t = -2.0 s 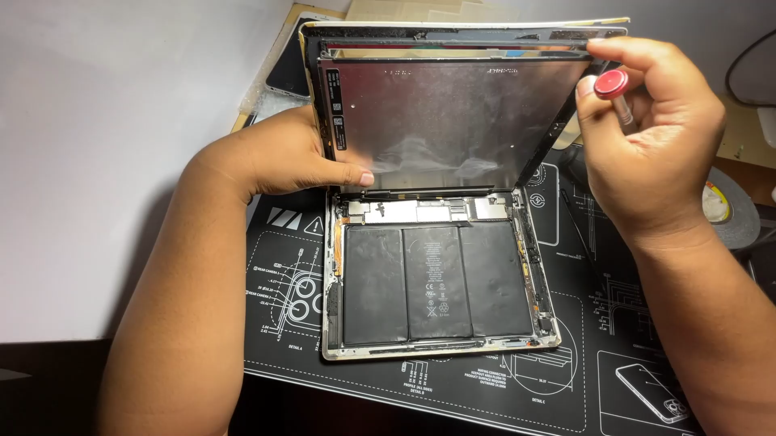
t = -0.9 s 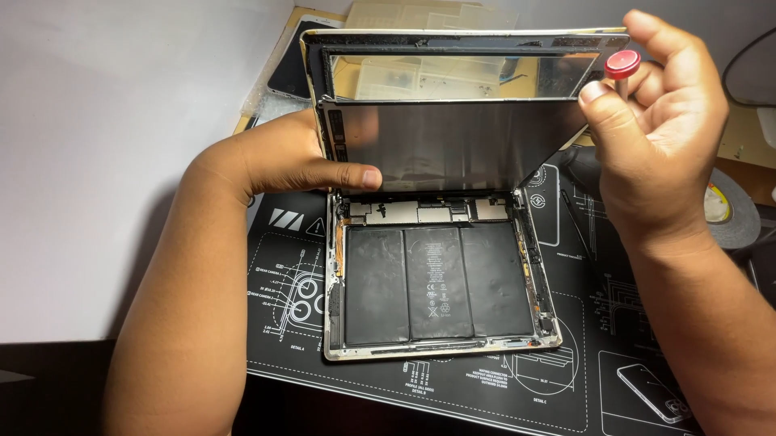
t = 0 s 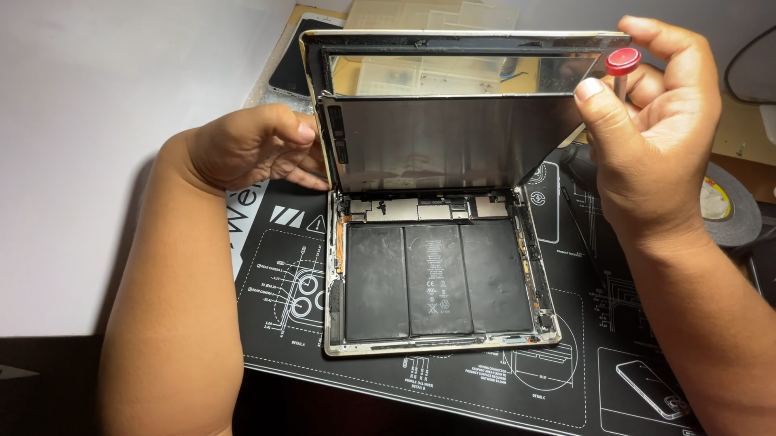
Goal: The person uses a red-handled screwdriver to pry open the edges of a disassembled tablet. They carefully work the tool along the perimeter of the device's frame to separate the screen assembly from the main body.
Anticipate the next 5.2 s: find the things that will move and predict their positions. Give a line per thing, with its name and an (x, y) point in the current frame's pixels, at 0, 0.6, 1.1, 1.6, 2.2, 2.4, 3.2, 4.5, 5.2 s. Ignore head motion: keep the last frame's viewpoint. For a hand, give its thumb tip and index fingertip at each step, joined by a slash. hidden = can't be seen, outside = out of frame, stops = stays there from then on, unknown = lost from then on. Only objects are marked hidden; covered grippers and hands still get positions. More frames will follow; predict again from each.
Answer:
red-capped silver screwdriver: (621, 91) (625, 128) (619, 269) (569, 342) (553, 346) (559, 345) (541, 323) (724, 318) (633, 320)
tablet LCD panel with silver back: (441, 143) (437, 160) (447, 232) (440, 260) (433, 265) stops
tablet front glass with bezel: (446, 97) (445, 104) (439, 113) (436, 113) (447, 121) (449, 125) (442, 122) (436, 127) (434, 127)
left hand: (308, 136)/(316, 159) (333, 179)/(355, 185) (341, 172)/(383, 155) (340, 172)/(383, 158) (335, 178)/(385, 161) stops
right hand: (585, 85)/(628, 33) (590, 122)/(674, 51) (587, 250)/(583, 239) (548, 324)/(556, 304) (527, 336)/(533, 309) (527, 339)/(531, 306) (528, 335)/(514, 308) (736, 322)/(646, 303) (623, 317)/(587, 331)

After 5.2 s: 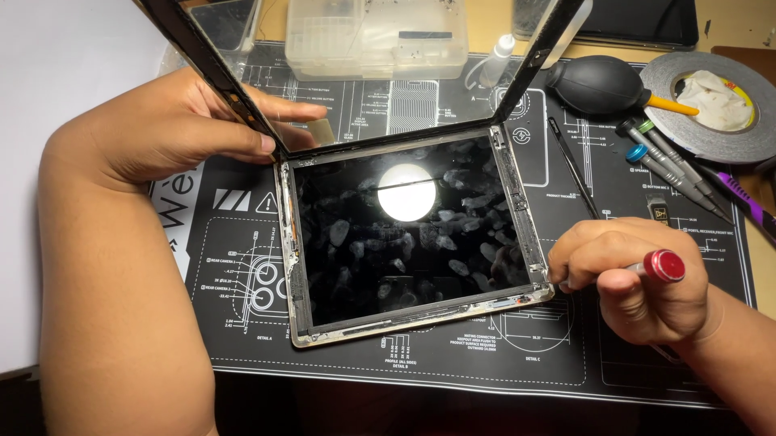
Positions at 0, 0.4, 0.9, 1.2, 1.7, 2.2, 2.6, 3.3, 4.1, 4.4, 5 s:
red-capped silver screwdriver: (630, 271) (623, 274) (622, 271) (620, 267) (626, 257) (662, 288) (474, 343) (379, 355) (374, 343) stops
right hand: (616, 273)/(579, 286) (607, 280)/(570, 289) (606, 277)/(569, 289) (602, 276)/(569, 288) (607, 262)/(573, 282) (594, 293)/(597, 290) (447, 360)/(424, 345) (358, 364)/(341, 354) (355, 353)/(337, 346) stops

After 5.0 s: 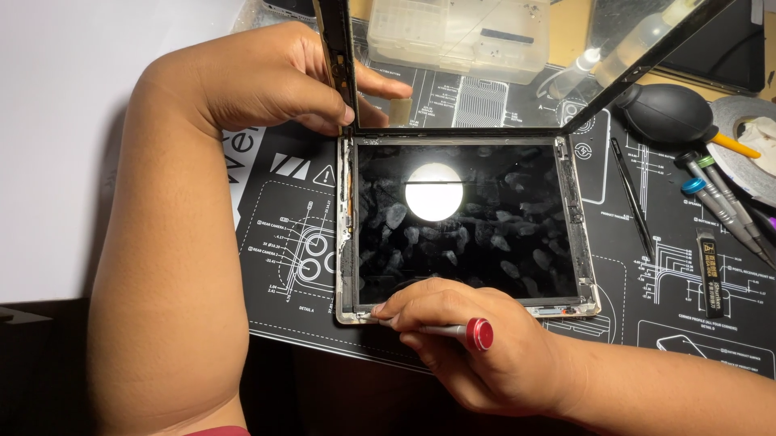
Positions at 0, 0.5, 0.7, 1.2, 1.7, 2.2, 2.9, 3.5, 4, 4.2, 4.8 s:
red-capped silver screwdriver: (434, 329) (430, 323) (438, 338) (435, 341) (442, 364) (439, 354) (408, 376) (400, 395) (402, 392) (404, 393) (415, 364)
right hand: (414, 335)/(398, 321) (414, 328)/(398, 317) (414, 342)/(399, 335) (414, 343)/(397, 335) (407, 354)/(394, 341) (417, 352)/(397, 340) (435, 420)/(392, 370) (394, 402)/(389, 400) (386, 402)/(390, 401) (391, 394)/(392, 399) (413, 386)/(412, 380)

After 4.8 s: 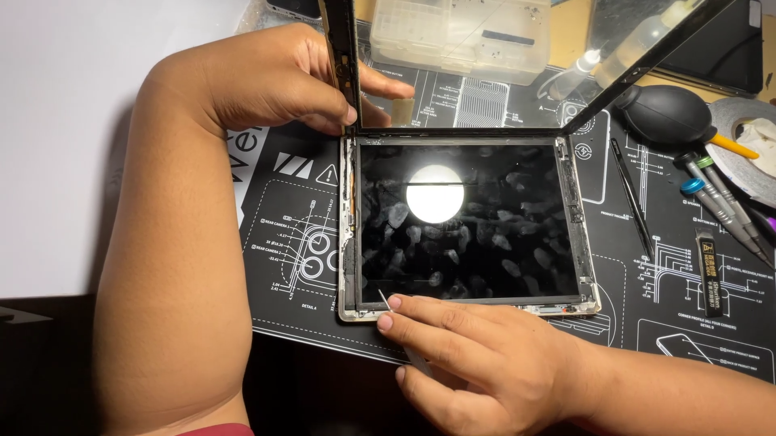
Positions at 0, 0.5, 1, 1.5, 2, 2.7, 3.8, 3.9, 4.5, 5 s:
red-capped silver screwdriver: (417, 360) (412, 390) (401, 372) (400, 369) (425, 358) outside outside outside outside outside
tablet front glass with bezel: (491, 52) (491, 51) (491, 50) (493, 52) (492, 50) (496, 80) stops
left hand: (351, 118)/(415, 97) (351, 118)/(415, 96) (351, 117)/(415, 97) (347, 122)/(414, 99) (347, 121)/(412, 103) (355, 130)/(406, 111) stops
right hand: (415, 382)/(414, 375) (403, 355)/(379, 333) (405, 337)/(361, 309) (391, 334)/(364, 309) (410, 338)/(416, 316) outside outside/(554, 1) outside/(549, 3) outside/(545, 2) outside

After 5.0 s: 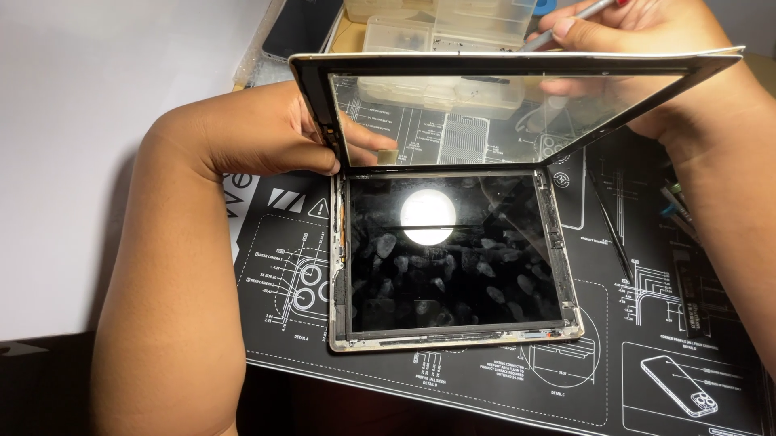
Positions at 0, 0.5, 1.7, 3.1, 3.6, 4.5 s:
red-capped silver screwdriver: (567, 23) (671, 28) (650, 169) (648, 187) (682, 179) (678, 166)
tablet front glass with bezel: (473, 120) (469, 117) (468, 115) (457, 113) stops
right hand: (553, 25)/(544, 27) (647, 24)/(642, 38) (649, 159)/(640, 166) (630, 188)/(588, 206) (650, 173)/(629, 190) (650, 167)/(751, 116)

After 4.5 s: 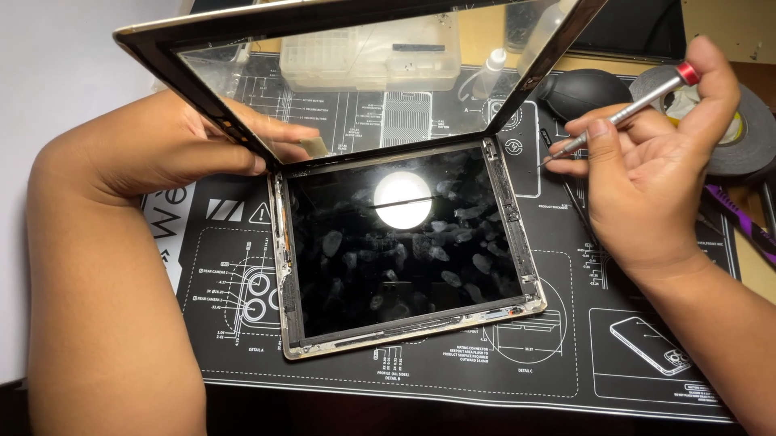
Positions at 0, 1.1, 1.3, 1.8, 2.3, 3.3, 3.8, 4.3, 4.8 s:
red-capped silver screwdriver: (621, 116) (603, 122) (602, 120) (599, 120) (603, 118) (647, 145) (640, 276) (616, 292) (606, 291)
right hand: (594, 122)/(688, 50) (586, 123)/(654, 62) (583, 123)/(651, 63) (580, 122)/(647, 63) (581, 118)/(657, 57) (601, 143)/(734, 65) (600, 278)/(714, 251) (582, 294)/(675, 280) (571, 293)/(663, 284)

